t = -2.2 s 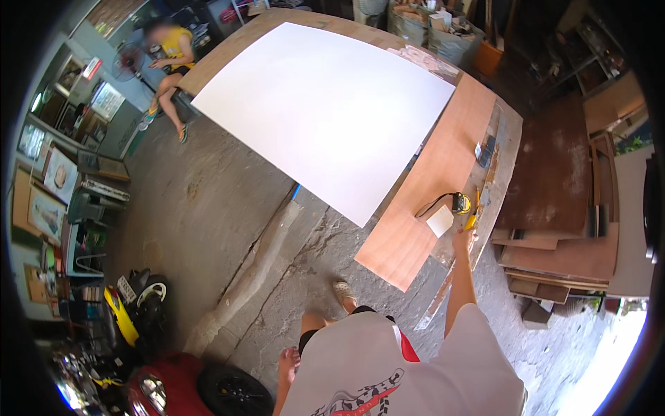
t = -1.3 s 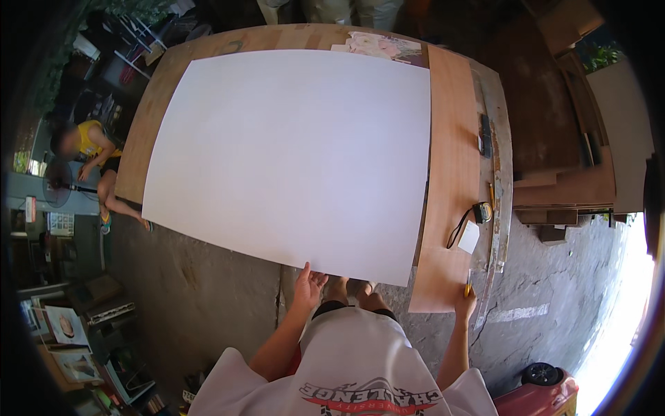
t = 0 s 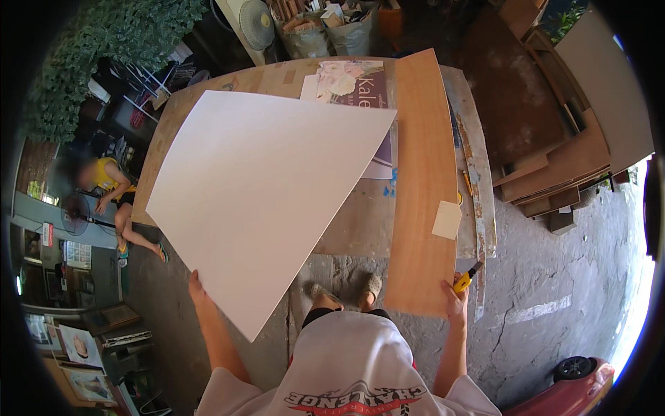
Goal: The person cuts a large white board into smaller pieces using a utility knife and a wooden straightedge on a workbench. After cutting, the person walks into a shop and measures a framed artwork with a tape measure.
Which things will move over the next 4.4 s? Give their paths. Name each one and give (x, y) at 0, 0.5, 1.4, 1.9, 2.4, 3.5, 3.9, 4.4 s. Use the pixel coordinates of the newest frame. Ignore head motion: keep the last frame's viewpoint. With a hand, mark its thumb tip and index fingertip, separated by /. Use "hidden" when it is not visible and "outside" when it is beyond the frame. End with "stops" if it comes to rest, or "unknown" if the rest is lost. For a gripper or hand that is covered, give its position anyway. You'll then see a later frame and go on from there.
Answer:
large white board: (255, 187) (243, 218) (227, 212) (231, 210) (231, 220) (245, 243) (230, 231) (198, 197)
long plywood strip: (426, 182) (408, 165) (346, 166) (313, 163) stops
yellow utility knife: (465, 279) (464, 264) (447, 230) (432, 231) (361, 258) (379, 279) (351, 258) (337, 239)
small white card: (447, 219) (377, 235) hidden hidden hidden hidden hidden hidden
left hand: (197, 269)/(205, 262) (165, 281)/(168, 281) (305, 293)/(319, 296) (284, 283)/(289, 281) (288, 293)/(295, 291) (294, 303)/(300, 304) (305, 311)/(297, 303) (209, 250)/(211, 265)
right hand: (443, 283)/(447, 276) (442, 264)/(448, 257) (425, 238)/(427, 230) (422, 231)/(429, 230) (348, 266)/(350, 271) (362, 280)/(363, 284) (338, 265)/(343, 274) (318, 242)/(314, 249)

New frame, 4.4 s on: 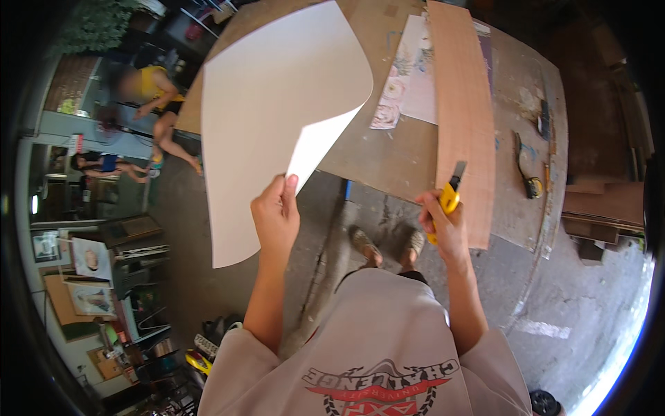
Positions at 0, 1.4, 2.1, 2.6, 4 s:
large white board: (275, 109) (283, 137) (281, 140) (265, 161) (349, 83)
yellow utility knife: (449, 198) (409, 143) (392, 149) (378, 83) (485, 200)
left hand: (293, 175)/(289, 193) (361, 239)/(360, 224) (298, 252)/(290, 243) (230, 306)/(219, 291) (195, 206)/(195, 197)
right hand: (427, 194)/(418, 201) (388, 146)/(393, 154) (378, 146)/(380, 163) (360, 79)/(362, 88) (476, 183)/(471, 190)

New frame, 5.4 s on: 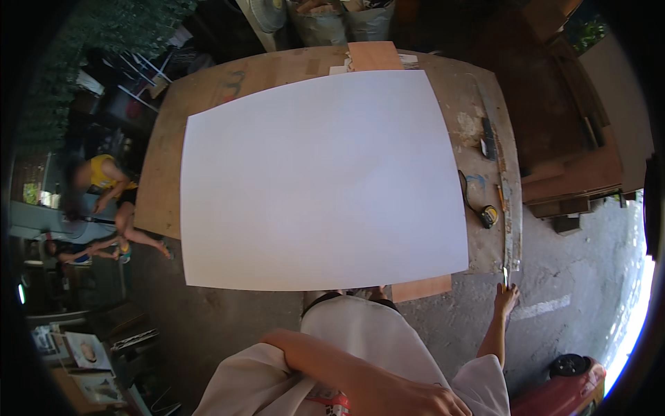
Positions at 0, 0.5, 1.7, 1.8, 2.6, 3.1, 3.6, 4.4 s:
large white board: (327, 185) (327, 185) (313, 183) (319, 183) (360, 173) stops
yellow utility knife: (506, 283) (504, 289) (422, 269) (420, 269) (411, 296) (404, 305) stops
long rusty metal straightedge: (504, 182) (540, 184) (419, 142) (421, 144) (426, 148) (414, 167) (413, 169) (419, 148)
left hand: outside (436, 410)/(445, 401) (225, 285)/(227, 282) (229, 288)/(232, 284) (376, 190)/(372, 172) (395, 177)/(393, 134) (396, 174)/(392, 130) (364, 195)/(355, 169)
right hand: (501, 285)/(513, 283) (503, 291)/(507, 288) (418, 270)/(425, 265) (416, 269)/(423, 266) (408, 295)/(421, 280) (403, 305)/(418, 290) stops

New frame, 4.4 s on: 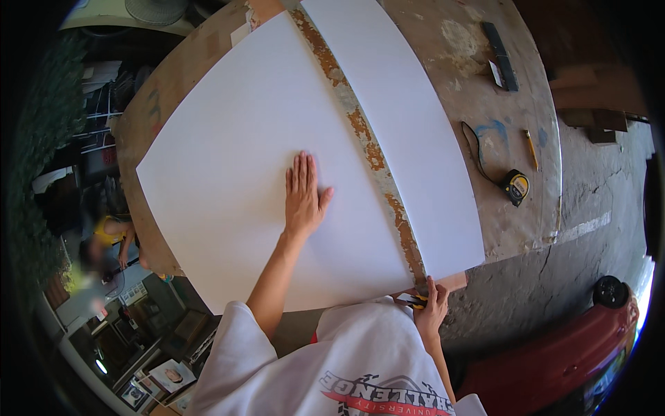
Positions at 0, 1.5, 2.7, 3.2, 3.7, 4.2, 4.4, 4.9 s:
large white board: (312, 151) (225, 188) (115, 161) (98, 139) (88, 136) (95, 112) (116, 107) (155, 58)
yellow utility knife: (416, 301) (587, 213) (439, 234) (459, 233) (453, 233) (466, 243) (476, 279) (476, 279)
long rusty metal straightedge: (366, 140) (577, 198) (524, 189) stops
left hand: (332, 187)/(309, 157) (177, 329)/(179, 319) (86, 321)/(83, 305) (79, 321)/(76, 305) (65, 320)/(62, 301) (67, 313)/(65, 296) (70, 312)/(69, 299) (90, 323)/(92, 313)
right hand: (418, 295)/(431, 276) (576, 204)/(575, 197) (440, 232)/(449, 221) (455, 226)/(467, 220) (449, 228)/(458, 226) (455, 221)/(478, 206) (480, 183)/(520, 147) (504, 187)/(514, 171)

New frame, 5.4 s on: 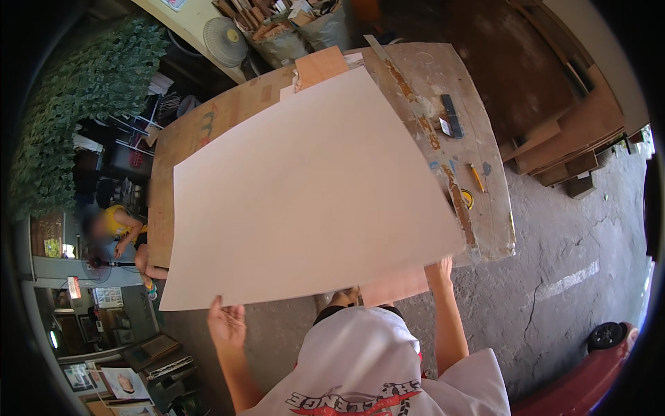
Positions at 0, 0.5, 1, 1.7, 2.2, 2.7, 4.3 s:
yellow utility knife: (457, 249) (481, 254) (465, 218) (393, 286) (391, 319) (382, 322) (383, 328)
long rusty metal straightedge: (431, 135) (431, 135) (415, 137) (327, 141) (342, 150) (359, 164) (350, 150)
left hand: (215, 297)/(220, 293) (289, 302)/(297, 299) (285, 298)/(294, 291) (313, 276)/(305, 282) (351, 172)/(340, 132) (347, 169)/(339, 128) (348, 170)/(349, 136)
right hand: (423, 248)/(430, 239) (478, 265)/(485, 260) (467, 227)/(477, 216) (387, 284)/(399, 274) (391, 316)/(402, 296) (381, 320)/(395, 296) (387, 330)/(397, 302)

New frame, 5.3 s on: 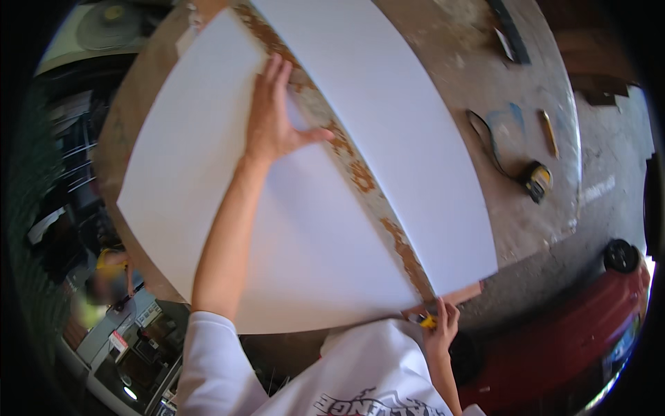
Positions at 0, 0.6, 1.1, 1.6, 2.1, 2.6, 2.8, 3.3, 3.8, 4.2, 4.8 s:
yellow utility knife: (426, 321) (423, 318) (425, 316) (426, 312) (461, 302) (295, 6) outside outside outside (285, 0) (309, 25)
long rusty metal straightedge: (343, 151) (345, 157) (344, 145) (349, 150) (357, 156) (334, 106) stops
right hand: (429, 319)/(439, 299) (423, 311)/(436, 293) (426, 313)/(437, 293) (428, 314)/(438, 292) (448, 302)/(463, 290) (294, 18)/outside outside outside outside outside/(284, 1) (297, 27)/(302, 12)

